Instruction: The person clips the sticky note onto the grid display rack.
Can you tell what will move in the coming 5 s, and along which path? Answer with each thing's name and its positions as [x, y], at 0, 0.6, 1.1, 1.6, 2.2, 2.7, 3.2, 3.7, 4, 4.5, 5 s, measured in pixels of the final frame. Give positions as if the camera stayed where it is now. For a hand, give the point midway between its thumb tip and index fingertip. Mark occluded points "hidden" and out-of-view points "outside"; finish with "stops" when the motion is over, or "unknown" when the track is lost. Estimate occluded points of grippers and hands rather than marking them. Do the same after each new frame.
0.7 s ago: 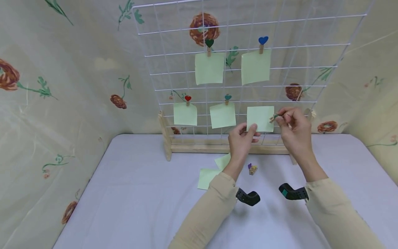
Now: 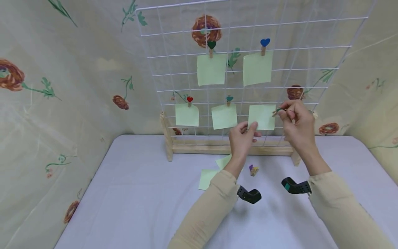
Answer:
teal heart clothespin: [276, 111] [272, 107] [269, 103] [268, 101] [266, 102] [266, 102] [266, 102] [265, 102] [265, 103] [265, 103] [266, 99]
left hand: [260, 123] [260, 123] [259, 122] [259, 122] [258, 121] [258, 121] [258, 120] [258, 121] [259, 121] [258, 123] [254, 129]
right hand: [287, 116] [281, 110] [279, 107] [279, 108] [278, 109] [277, 109] [277, 110] [279, 111] [280, 112] [278, 112] [273, 110]

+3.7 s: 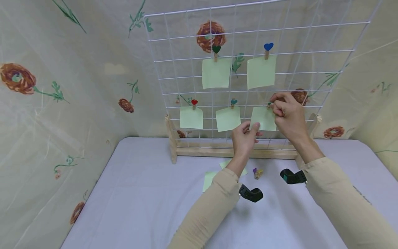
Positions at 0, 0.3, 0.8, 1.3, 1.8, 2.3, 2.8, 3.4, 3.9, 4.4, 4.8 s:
left hand: [262, 124] [262, 124] [262, 126] [258, 132] [249, 135] [242, 142] [237, 148] [228, 152] [223, 157] [220, 161] [221, 163]
right hand: [283, 114] [284, 115] [282, 115] [277, 113] [277, 116] [273, 134] [269, 146] [263, 160] [267, 164] [270, 166] [270, 167]

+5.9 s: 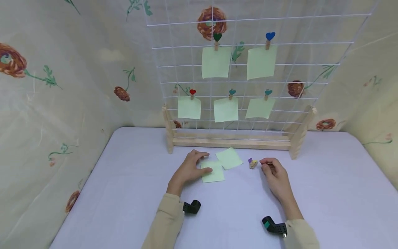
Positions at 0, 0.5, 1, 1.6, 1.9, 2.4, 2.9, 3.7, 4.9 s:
light green sticky note: [213, 172] [212, 171] [212, 170] [211, 166] [210, 162] [205, 157] [203, 155] [203, 154] [193, 126]
yellow heart clothespin: [254, 164] [254, 164] [254, 164] [254, 164] [254, 164] [254, 164] [254, 164] [263, 163] [257, 156]
left hand: [218, 160] [217, 164] [217, 164] [212, 157] [210, 155] [206, 152] [205, 149] [205, 149] [195, 124]
right hand: [265, 160] [265, 160] [265, 160] [265, 160] [265, 160] [263, 159] [259, 159] [268, 158] [261, 150]

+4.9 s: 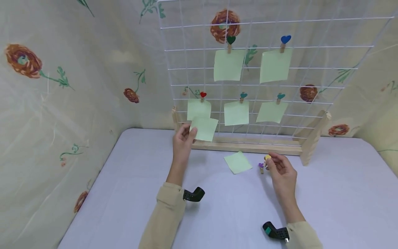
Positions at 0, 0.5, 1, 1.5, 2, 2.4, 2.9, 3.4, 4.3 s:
light green sticky note: [203, 129] [205, 117] [201, 109] [197, 100] [195, 93] [196, 85] [196, 79] [195, 74] [195, 69]
yellow heart clothespin: [267, 160] [265, 152] [256, 142] [248, 127] [248, 114] [243, 105] [241, 95] [237, 89] [231, 80]
left hand: [204, 127] [205, 117] [201, 109] [198, 101] [197, 96] [197, 89] [197, 83] [198, 79] [196, 75]
right hand: [271, 155] [269, 148] [262, 140] [255, 127] [256, 115] [252, 105] [248, 96] [246, 91] [239, 81]

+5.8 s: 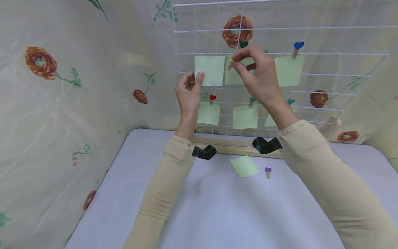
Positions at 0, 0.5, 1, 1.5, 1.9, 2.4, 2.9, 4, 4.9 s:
yellow heart clothespin: [231, 64] [229, 58] [229, 53] [224, 51] [217, 51] [214, 50] [211, 50] stops
right hand: [238, 65] [237, 59] [238, 54] [233, 51] [226, 53] [222, 51] [219, 51] [217, 53] [215, 56]

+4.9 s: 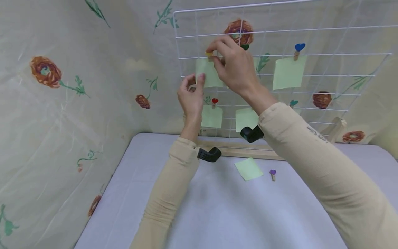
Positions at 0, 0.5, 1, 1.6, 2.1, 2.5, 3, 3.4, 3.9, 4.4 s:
left hand: [209, 78] [207, 80] [208, 81] [207, 88] [208, 105] [209, 119] [218, 141] [232, 153] [239, 158] [242, 161]
right hand: [216, 60] [220, 62] [231, 93] [252, 118] [268, 133] [271, 140] [275, 151] [279, 162] [284, 166] [285, 166]

